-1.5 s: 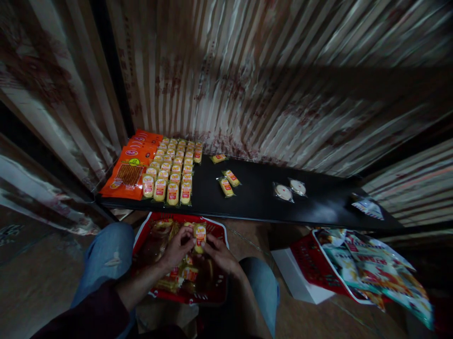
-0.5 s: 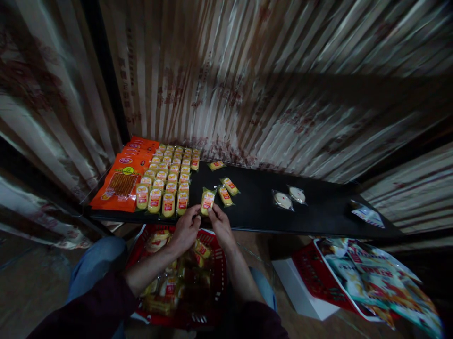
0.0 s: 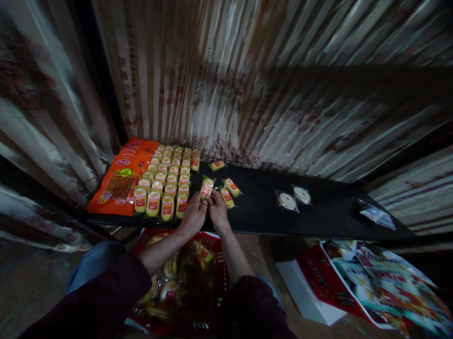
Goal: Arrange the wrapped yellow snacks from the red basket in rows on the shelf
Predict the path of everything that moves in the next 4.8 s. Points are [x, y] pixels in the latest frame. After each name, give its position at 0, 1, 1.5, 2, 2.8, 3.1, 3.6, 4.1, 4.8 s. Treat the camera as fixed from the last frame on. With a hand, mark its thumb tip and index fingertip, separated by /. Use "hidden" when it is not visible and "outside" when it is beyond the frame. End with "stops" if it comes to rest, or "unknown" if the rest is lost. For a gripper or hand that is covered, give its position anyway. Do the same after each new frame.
wrapped yellow snack cake: [207, 188] [199, 169] [196, 167] stops
left hand: [204, 201]/[207, 193] [205, 182]/[206, 177] [206, 179]/[205, 170] unknown
right hand: [207, 196]/[208, 189] [202, 179]/[201, 173] [201, 177]/[198, 170] [198, 175]/[196, 170] [201, 171]/[201, 164] stops

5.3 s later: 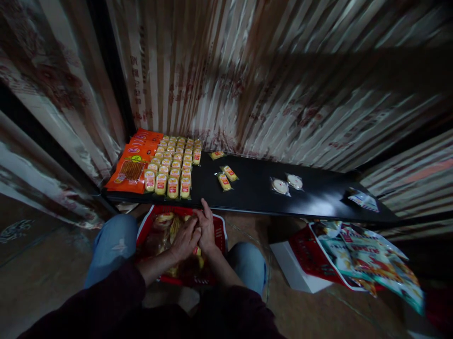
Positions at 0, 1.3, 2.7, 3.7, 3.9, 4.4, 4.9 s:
left hand: [198, 229]/[201, 217] [177, 249]/[186, 233] [175, 232]/[179, 224] [177, 227]/[176, 221] [177, 227]/[176, 222] [182, 232]/[181, 227] [182, 233]/[181, 228]
right hand: [198, 219]/[192, 211] [188, 233]/[187, 223] [185, 236]/[188, 232] [179, 245]/[180, 236] unknown

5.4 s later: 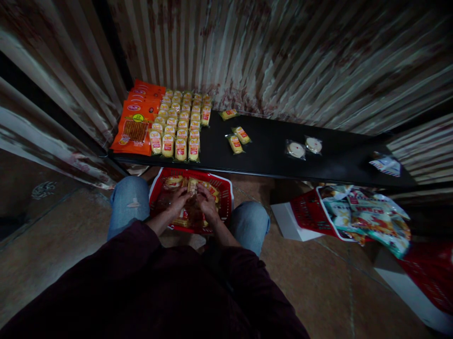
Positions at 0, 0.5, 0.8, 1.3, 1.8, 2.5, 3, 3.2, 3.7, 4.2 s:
wrapped yellow snack cake: [192, 187] [191, 190] [192, 190] [193, 191] [196, 188] [200, 191] [205, 190] [205, 187] [212, 166] [216, 145]
left hand: [193, 194]/[192, 189] [190, 192]/[191, 189] [190, 194]/[193, 191] [191, 196]/[194, 192] [193, 197]/[195, 191] [199, 199]/[201, 188] [200, 199]/[200, 189] [200, 197]/[201, 187] [206, 175]/[209, 165] [211, 156]/[215, 147]
right hand: [197, 194]/[196, 186] [197, 192]/[195, 188] [198, 192]/[196, 189] [198, 192]/[196, 190] [202, 193]/[201, 190] [201, 192]/[202, 190] [205, 194]/[207, 188] [206, 193]/[209, 184] [213, 172]/[215, 164] [218, 151]/[218, 145]

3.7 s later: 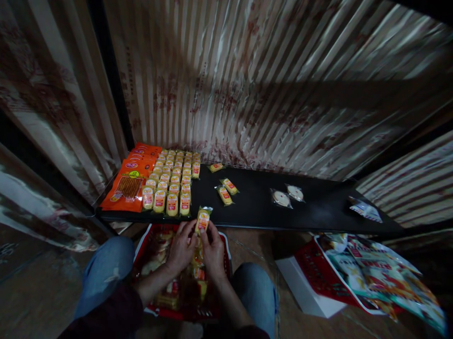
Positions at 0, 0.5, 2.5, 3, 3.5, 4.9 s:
wrapped yellow snack cake: [202, 221] [205, 199] [196, 175] stops
left hand: [196, 233]/[199, 221] [200, 211]/[204, 202] unknown
right hand: [204, 230]/[206, 219] [207, 205]/[207, 198] [199, 183]/[200, 177] [200, 184]/[198, 175] [198, 181]/[198, 171] [203, 211]/[198, 200]

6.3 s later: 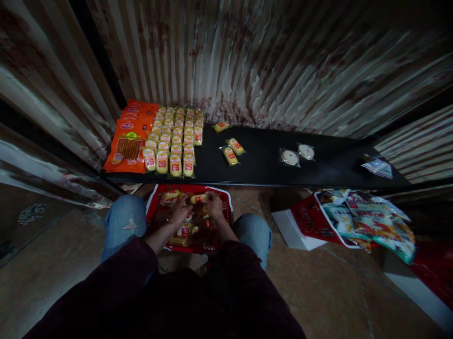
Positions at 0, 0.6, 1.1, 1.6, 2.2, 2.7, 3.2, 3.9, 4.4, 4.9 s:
wrapped yellow snack cake: [199, 199] [196, 201] [196, 200] [195, 207] [192, 206] [190, 207] [190, 207] [194, 208] [197, 205] [199, 209]
left hand: [193, 207]/[190, 195] [189, 205]/[189, 202] [193, 209]/[189, 209] [193, 216]/[190, 211] [194, 215]/[193, 213] [190, 212]/[190, 207] [189, 213]/[189, 206] [191, 211]/[190, 206] [194, 214]/[192, 212] [195, 214]/[193, 209]

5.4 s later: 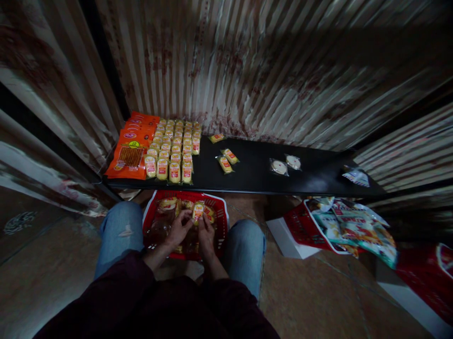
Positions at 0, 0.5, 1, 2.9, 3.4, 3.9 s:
wrapped yellow snack cake: [197, 213] [200, 211] [208, 194] [199, 150] stops
left hand: [194, 220]/[192, 214] [196, 220]/[195, 213] [205, 204]/[205, 199] [209, 160]/[206, 152] stops
right hand: [201, 217]/[201, 213] [203, 218]/[202, 213] [211, 203]/[210, 197] unknown

